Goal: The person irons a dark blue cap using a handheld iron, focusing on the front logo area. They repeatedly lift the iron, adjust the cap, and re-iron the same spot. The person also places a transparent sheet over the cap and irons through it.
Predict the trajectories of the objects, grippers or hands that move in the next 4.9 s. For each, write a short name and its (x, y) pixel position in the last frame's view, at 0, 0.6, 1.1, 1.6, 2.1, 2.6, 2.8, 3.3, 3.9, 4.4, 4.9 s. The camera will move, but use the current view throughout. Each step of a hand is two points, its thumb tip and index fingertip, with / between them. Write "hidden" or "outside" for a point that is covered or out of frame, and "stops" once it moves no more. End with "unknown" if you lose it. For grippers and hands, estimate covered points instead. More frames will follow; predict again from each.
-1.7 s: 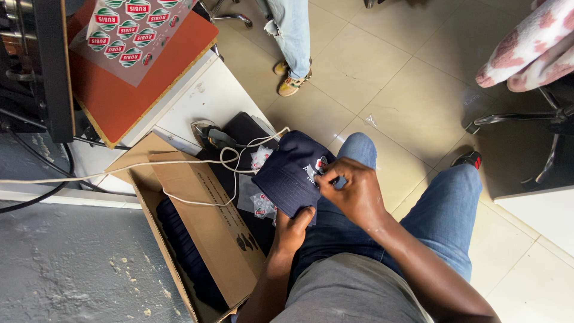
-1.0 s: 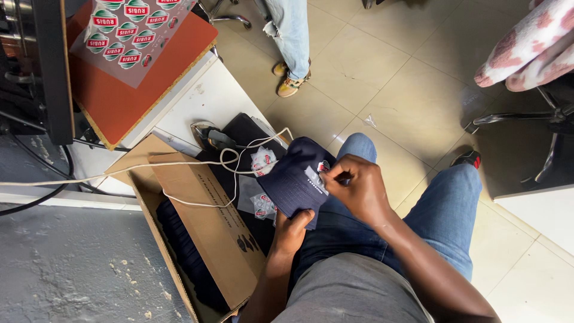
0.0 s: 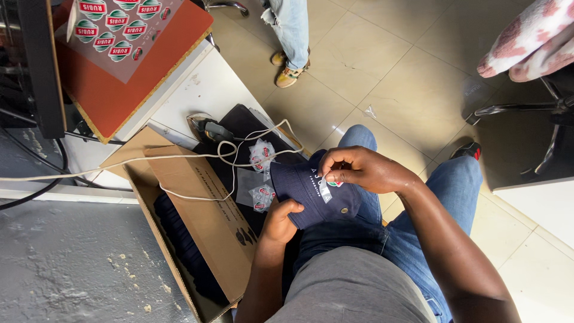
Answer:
dark blue cap with logo: (311, 189) (311, 189) (299, 177) (300, 178) (300, 177) (308, 175) (313, 172) (309, 169) (329, 164) (341, 162) (285, 194)
small clear backing film strip: (324, 189) (320, 183) (313, 174) (310, 169) (307, 169) (339, 151) (345, 136) (361, 120) (371, 112) (374, 115) hidden
left hand: (304, 205)/(303, 180) (302, 201)/(303, 173) (297, 192)/(304, 173) (297, 192)/(302, 172) (298, 192)/(303, 173) (302, 202)/(303, 181) (311, 207)/(308, 181) (312, 214)/(306, 179) (320, 202)/(330, 177) (349, 210)/(359, 193) (293, 227)/(295, 220)
right hand: (324, 181)/(322, 180) (323, 185)/(319, 179) (322, 181)/(316, 175) (321, 177)/(318, 176) (321, 179)/(319, 177) (346, 166)/(347, 154) (353, 156)/(351, 153) (349, 153)/(350, 133) (341, 153)/(359, 121) (350, 153)/(359, 128) (319, 133)/(318, 131)

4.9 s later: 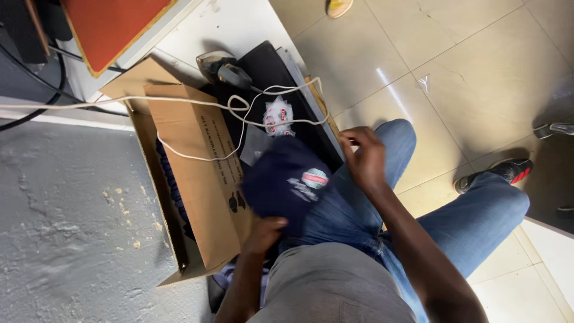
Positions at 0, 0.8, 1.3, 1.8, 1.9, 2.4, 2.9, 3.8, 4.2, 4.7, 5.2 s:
dark blue cap with logo: (285, 184) (208, 181) (208, 185) (252, 184) (244, 196) (245, 188) (215, 189) (217, 170) (208, 173) (196, 184) (210, 178)
large translucent sheet: (255, 147) (272, 163) (288, 167) (283, 168) (277, 172) (278, 167) (234, 172) (229, 150) (226, 141) (219, 141) (235, 130)
chrome corded clothes iron: (224, 72) (224, 72) (224, 72) (224, 72) (224, 72) (224, 72) (224, 72) (266, 115) (249, 189) (262, 186) (265, 189)
left hand: (284, 222)/(287, 216) (198, 233)/(189, 211) (201, 228)/(192, 201) (248, 188)/(248, 172) (253, 194)/(245, 183) (254, 190)/(251, 183) (208, 197)/(193, 184) (219, 184)/(209, 171) (230, 188)/(219, 175) (217, 197)/(197, 189) (225, 188)/(212, 177)
right hand: (343, 135)/(343, 130) (287, 166)/(292, 165) (300, 160)/(295, 153) (305, 202)/(312, 188) (296, 204)/(303, 187) (296, 190)/(302, 158) (258, 112)/(258, 89) (269, 123)/(287, 109) (254, 200)/(268, 191) (263, 198)/(285, 182) (266, 199)/(290, 183)

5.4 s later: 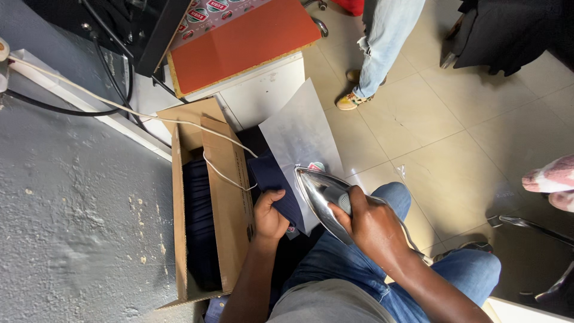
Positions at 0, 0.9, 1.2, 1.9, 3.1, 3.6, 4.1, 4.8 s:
dark blue cap with logo: (278, 184) (285, 185) (284, 187) (293, 195) (299, 188) (299, 188) (306, 191) (309, 190)
large translucent sheet: (301, 151) (306, 154) (309, 155) (310, 174) (324, 166) (323, 169) (329, 174) (332, 171)
chrome corded clothes iron: (329, 201) (336, 208) (336, 208) (341, 194) (348, 202) (351, 203) (355, 203) (357, 215)
left hand: (286, 192)/(280, 179) (288, 195)/(285, 186) (285, 196)/(291, 177) (275, 191)/(285, 180) (279, 175)/(298, 164) (294, 185)/(303, 173) (302, 189)/(308, 179) (314, 202)/(314, 181)
right hand: (334, 208)/(352, 201) (338, 216)/(356, 209) (335, 216)/(361, 210) (343, 202)/(364, 195) (350, 215)/(367, 207) (350, 214)/(368, 206) (350, 215)/(371, 210) (358, 222)/(375, 214)

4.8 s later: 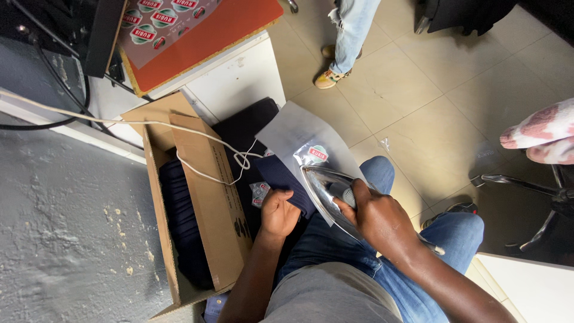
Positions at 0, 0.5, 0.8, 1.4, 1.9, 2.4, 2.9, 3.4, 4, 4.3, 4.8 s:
dark blue cap with logo: (287, 177) (286, 175) (285, 177) (289, 178) (288, 177) (293, 174) (298, 178) (296, 178) (298, 183) (297, 175) (293, 174)
chrome corded clothes iron: (336, 196) (333, 192) (331, 182) (333, 185) (329, 182) (335, 188) (345, 184) (338, 182) (343, 180) (350, 184) (348, 193)
left hand: (294, 188)/(291, 167) (264, 167)/(282, 155) (273, 171)/(288, 156) (282, 174)/(294, 160) (276, 169)/(289, 155) (275, 168)/(292, 153) (275, 182)/(293, 162) (275, 178)/(295, 158) (269, 176)/(292, 155) (272, 160)/(294, 149) (299, 189)/(296, 165)
right hand: (339, 203)/(355, 193) (335, 205)/(352, 194) (333, 196)/(351, 187) (333, 197)/(353, 187) (332, 195)/(352, 186) (336, 198)/(356, 190) (345, 189)/(369, 186) (338, 191)/(359, 186) (344, 185)/(369, 182) (353, 187)/(375, 182) (349, 204)/(365, 192)

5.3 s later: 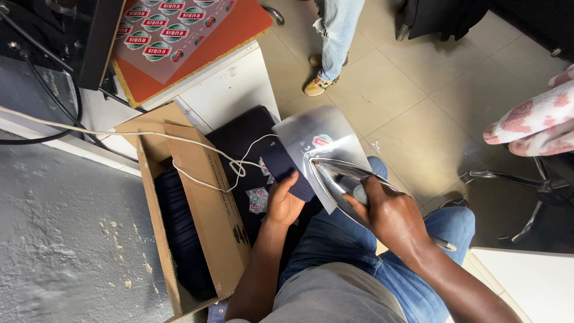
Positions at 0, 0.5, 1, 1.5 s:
left hand: (301, 174)/(299, 157) (303, 176)/(299, 162) (310, 188)/(304, 168) (298, 194)/(294, 175)
right hand: (349, 199)/(365, 188) (346, 202)/(361, 190) (344, 201)/(360, 190) (339, 203)/(353, 190)

